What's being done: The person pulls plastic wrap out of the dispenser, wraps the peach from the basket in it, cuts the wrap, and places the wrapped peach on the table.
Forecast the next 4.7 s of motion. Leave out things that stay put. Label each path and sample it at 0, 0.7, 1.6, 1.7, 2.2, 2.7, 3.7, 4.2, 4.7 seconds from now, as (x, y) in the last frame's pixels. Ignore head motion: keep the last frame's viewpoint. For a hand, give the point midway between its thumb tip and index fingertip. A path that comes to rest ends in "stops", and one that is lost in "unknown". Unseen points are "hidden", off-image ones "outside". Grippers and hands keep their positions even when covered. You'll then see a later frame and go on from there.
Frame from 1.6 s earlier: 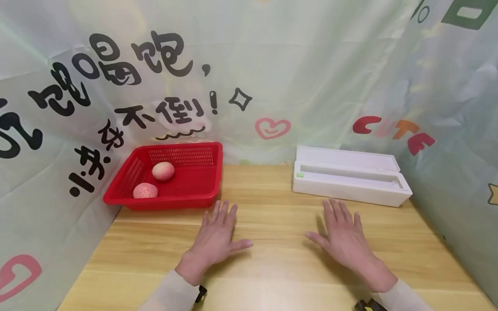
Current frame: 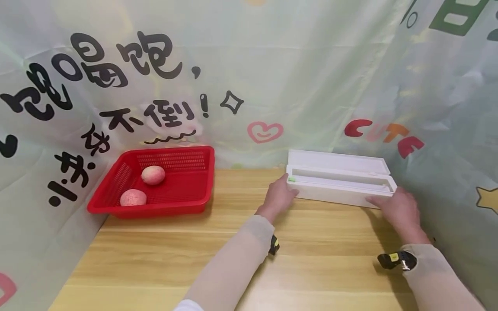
white plastic wrap dispenser: (340, 180) (295, 180) (276, 173) stops
clear plastic wrap sheet: hidden hidden hidden hidden (276, 174) (276, 171) (278, 163) (279, 159) (280, 155)
left hand: (297, 181) (252, 181) (231, 177) (233, 177) (249, 177) (247, 179) (243, 157) (243, 143) (244, 132)
right hand: (387, 198) (341, 191) (324, 178) (326, 174) (315, 171) (317, 157) (321, 147) (325, 141) (330, 131)

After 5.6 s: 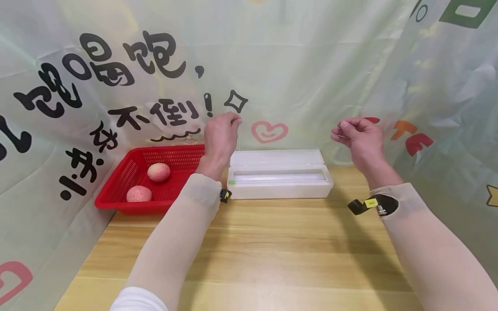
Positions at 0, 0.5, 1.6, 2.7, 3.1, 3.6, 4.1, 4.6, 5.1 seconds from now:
clear plastic wrap sheet: (284, 153) (286, 149) (289, 147) (297, 200) (293, 232) (287, 237) (287, 240) (284, 235) (282, 236)
left hand: (245, 118) (244, 112) (242, 107) (263, 222) (257, 282) (242, 296) (244, 287) (245, 281) (234, 287)
right hand: (345, 121) (354, 116) (371, 112) (388, 185) (373, 257) (359, 294) (353, 285) (320, 253) (334, 282)

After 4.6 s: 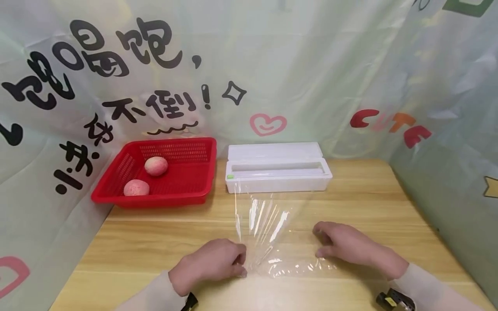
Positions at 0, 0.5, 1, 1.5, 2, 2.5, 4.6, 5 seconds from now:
left hand: (244, 272) (234, 278) (242, 273) (237, 281) (229, 293) (254, 241) unknown
right hand: (319, 245) (333, 273) (333, 279) (340, 284) (348, 289) (333, 244) (308, 223) (308, 228)

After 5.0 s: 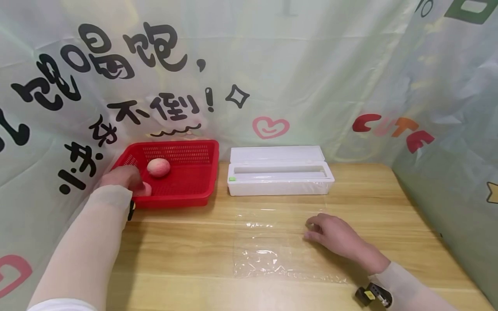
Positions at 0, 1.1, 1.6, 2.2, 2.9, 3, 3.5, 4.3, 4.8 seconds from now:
pink peach: (141, 190) (145, 189) (156, 167) (196, 169) (273, 237) (278, 241) (290, 253) stops
left hand: (137, 182) (143, 187) (158, 168) (201, 171) (280, 236) (286, 241) (294, 252) (274, 266) (268, 275)
right hand: (310, 232) (314, 229) (314, 229) (314, 230) (314, 230) (314, 231) (313, 232) (298, 252) (298, 253)

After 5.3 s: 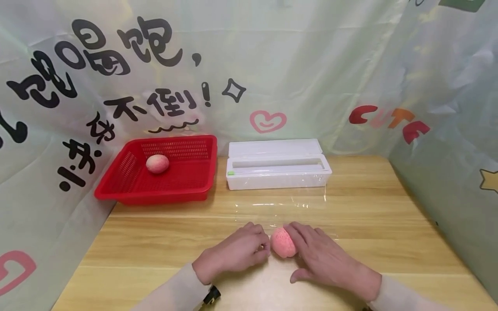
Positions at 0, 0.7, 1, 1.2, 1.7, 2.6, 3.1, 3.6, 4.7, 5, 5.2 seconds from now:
clear plastic wrap sheet: (281, 213) (282, 212) (282, 208) (282, 206) (282, 203) (280, 199) (277, 197) (281, 191) (269, 194) (274, 188) (277, 185)
pink peach: (285, 241) (283, 236) (284, 233) (282, 229) (282, 224) (280, 215) (281, 211) (282, 208) (279, 198) stops
left hand: (271, 257) (272, 245) (291, 235) (290, 231) (286, 220) (261, 211) unknown
right hand: (292, 256) (289, 236) (287, 231) (286, 228) (298, 219) (289, 217) (289, 213) (287, 208) (282, 200) (280, 195) (282, 192)

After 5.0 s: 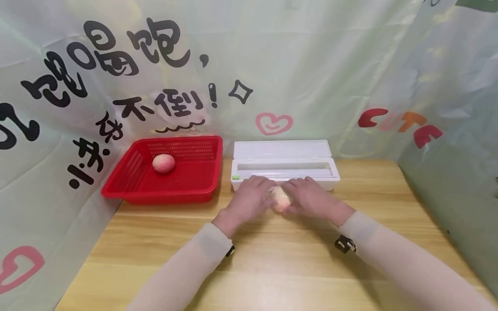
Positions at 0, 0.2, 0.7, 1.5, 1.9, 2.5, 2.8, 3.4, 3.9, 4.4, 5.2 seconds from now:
clear plastic wrap sheet: (279, 192) (283, 189) (282, 189) (280, 190) (270, 193) (268, 191) (268, 191) (268, 193) (268, 193) (264, 195) (264, 195)
left hand: (280, 192) (289, 198) (287, 197) (283, 200) (258, 194) (247, 194) (243, 184) (245, 177) (244, 173) stops
right hand: (285, 198) (287, 195) (287, 198) (290, 196) (292, 198) (292, 198) (291, 200) (289, 201) (287, 199) (267, 180) (238, 173)

